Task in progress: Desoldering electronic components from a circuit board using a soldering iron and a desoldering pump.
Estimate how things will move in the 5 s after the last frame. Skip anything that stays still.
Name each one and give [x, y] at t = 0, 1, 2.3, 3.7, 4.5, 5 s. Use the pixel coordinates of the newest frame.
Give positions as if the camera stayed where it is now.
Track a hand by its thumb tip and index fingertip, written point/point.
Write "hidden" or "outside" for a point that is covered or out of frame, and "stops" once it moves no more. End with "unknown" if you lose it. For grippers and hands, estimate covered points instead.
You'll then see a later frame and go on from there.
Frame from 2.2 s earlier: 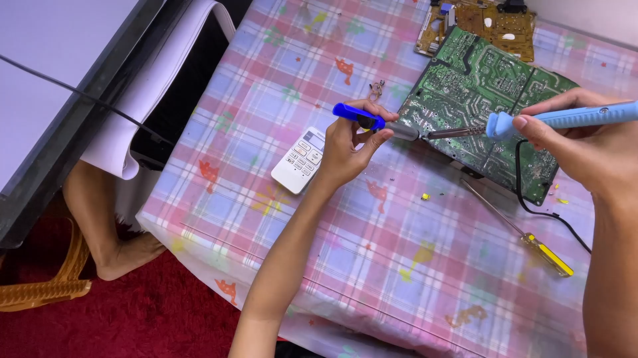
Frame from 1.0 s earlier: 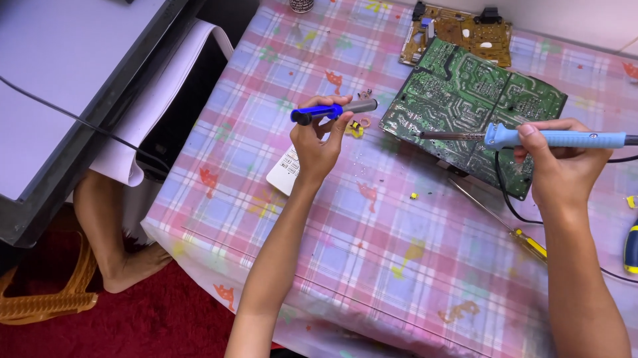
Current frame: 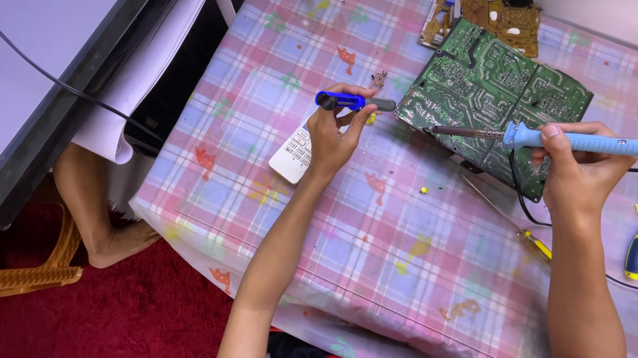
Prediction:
light blue soldering iron: [534, 137] [520, 110] [514, 99] [518, 90] [514, 94] [512, 87]
right hand: [550, 127]/[559, 132] [504, 114]/[520, 98] [491, 109]/[506, 92] [497, 92]/[513, 81] [490, 108]/[502, 89] [489, 94]/[503, 82]

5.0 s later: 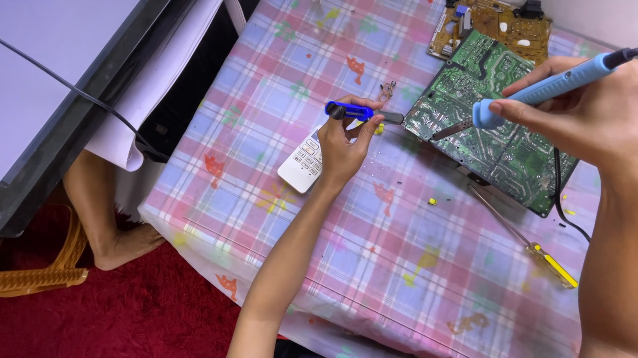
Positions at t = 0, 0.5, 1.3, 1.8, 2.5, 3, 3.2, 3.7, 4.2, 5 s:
light blue soldering iron: [522, 99] [526, 102] [525, 102] [537, 124] [518, 118] [523, 114] [521, 116] [523, 117] [523, 118] [523, 104]
right hand: [498, 106]/[513, 94] [504, 115]/[515, 96] [500, 109]/[517, 94] [518, 134]/[527, 114] [499, 132]/[507, 113] [502, 124]/[515, 105] [502, 126]/[511, 110] [500, 125]/[514, 111] [503, 133]/[513, 116] [499, 108]/[517, 97]

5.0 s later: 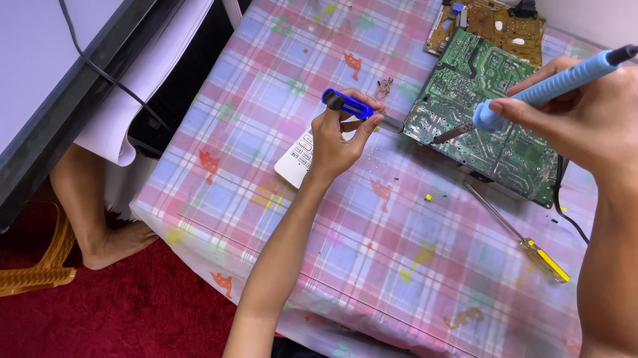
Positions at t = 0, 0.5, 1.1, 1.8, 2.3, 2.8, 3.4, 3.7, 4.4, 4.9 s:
light blue soldering iron: [523, 99] [521, 112] [523, 107] [516, 102] [520, 99] [523, 102] [520, 108] [525, 100] [539, 131] [539, 160]
blue and silver desoldering pump: [363, 111] [362, 109] [358, 106] [364, 114] [365, 112] [365, 113] [363, 111] [363, 111] [360, 113] [376, 120]
left hand: [382, 117]/[364, 96] [380, 115]/[363, 95] [378, 112]/[360, 95] [383, 119]/[369, 103] [384, 117]/[371, 103] [384, 118]/[371, 104] [381, 116]/[367, 99] [381, 117]/[369, 101] [375, 118]/[359, 100] [392, 127]/[375, 109]
right hand: [500, 103]/[517, 92] [502, 126]/[513, 105] [502, 116]/[517, 101] [497, 113]/[510, 100] [499, 108]/[516, 92] [503, 113]/[520, 89] [502, 120]/[513, 98] [504, 105]/[528, 92] [528, 127]/[546, 119] [554, 157]/[561, 158]

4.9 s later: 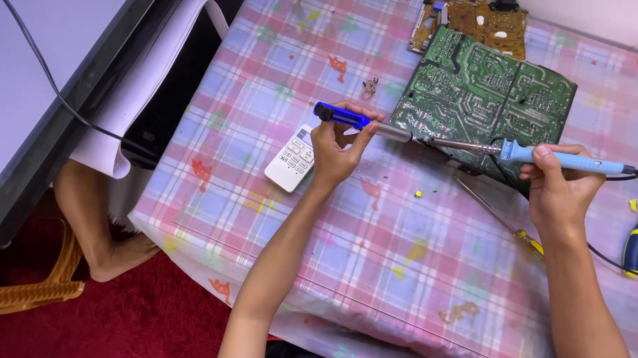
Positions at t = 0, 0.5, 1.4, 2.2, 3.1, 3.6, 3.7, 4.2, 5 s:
light blue soldering iron: [528, 154] [532, 157] [530, 159] [529, 159] [508, 105] [493, 105] [493, 111] [495, 104] [494, 100]
blue and silver desoldering pump: [362, 122] [352, 115] [346, 113] [345, 114] [346, 113] [347, 116] [347, 116] [340, 112] [344, 116]
left hand: [378, 128]/[360, 111] [367, 118]/[349, 104] [361, 115]/[343, 103] [360, 116]/[341, 102] [361, 115]/[343, 100] [363, 116]/[347, 103] [363, 117]/[347, 103] [356, 112]/[337, 99] [360, 117]/[344, 105]
right hand: [543, 150]/[550, 151] [547, 153]/[557, 156] [546, 154]/[556, 157] [544, 155]/[556, 157] [490, 111]/[503, 94] [474, 113]/[490, 104] [477, 120]/[487, 105] [479, 112]/[490, 97] [480, 109]/[494, 97]

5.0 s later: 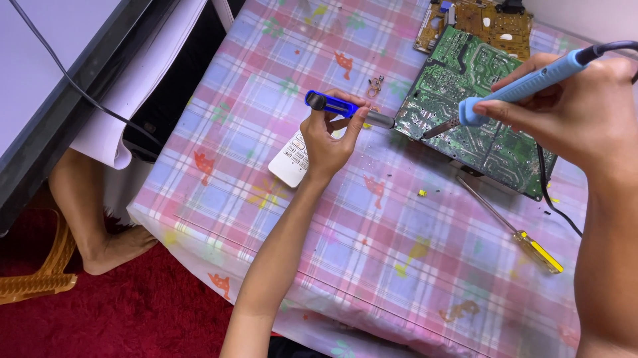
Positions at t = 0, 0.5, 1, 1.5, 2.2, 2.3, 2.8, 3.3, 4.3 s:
light blue soldering iron: [501, 96] [491, 107] [499, 116] [510, 117] [528, 125] [528, 123] [537, 155] [537, 186] [534, 187]
blue and silver desoldering pump: [350, 110] [350, 111] [336, 106] [349, 112] [361, 117] [360, 116] [356, 114] [348, 111] [351, 110]
left hand: [366, 111]/[350, 98] [365, 112]/[348, 99] [353, 104]/[334, 93] [364, 113]/[348, 99] [377, 121]/[363, 100] [376, 119]/[362, 102] [371, 116]/[356, 98] [363, 112]/[348, 99] [365, 111]/[348, 98]
right hand: [487, 105]/[501, 93] [477, 121]/[485, 107] [486, 135]/[487, 112] [495, 132]/[502, 110] [513, 135]/[524, 115] [513, 134]/[525, 111] [536, 153]/[552, 141] [552, 185]/[563, 188] [548, 187]/[561, 190]

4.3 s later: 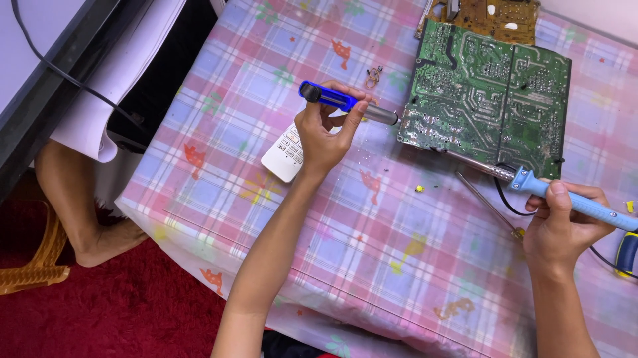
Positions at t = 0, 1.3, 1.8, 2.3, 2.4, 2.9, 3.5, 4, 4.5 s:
light blue soldering iron: [540, 187] hidden hidden outside hidden hidden hidden hidden hidden
yellow-handled screwdriver: [507, 224] [507, 224] [507, 224] [507, 224] [507, 224] [495, 221] [459, 206] [462, 203] [452, 203]
left hand: [365, 105]/[347, 91] [360, 103]/[342, 94] [360, 102]/[341, 94] [360, 110]/[344, 97] [358, 110]/[341, 97] [361, 107]/[343, 91] [366, 102]/[349, 92] [354, 97]/[339, 89] [361, 104]/[347, 94]

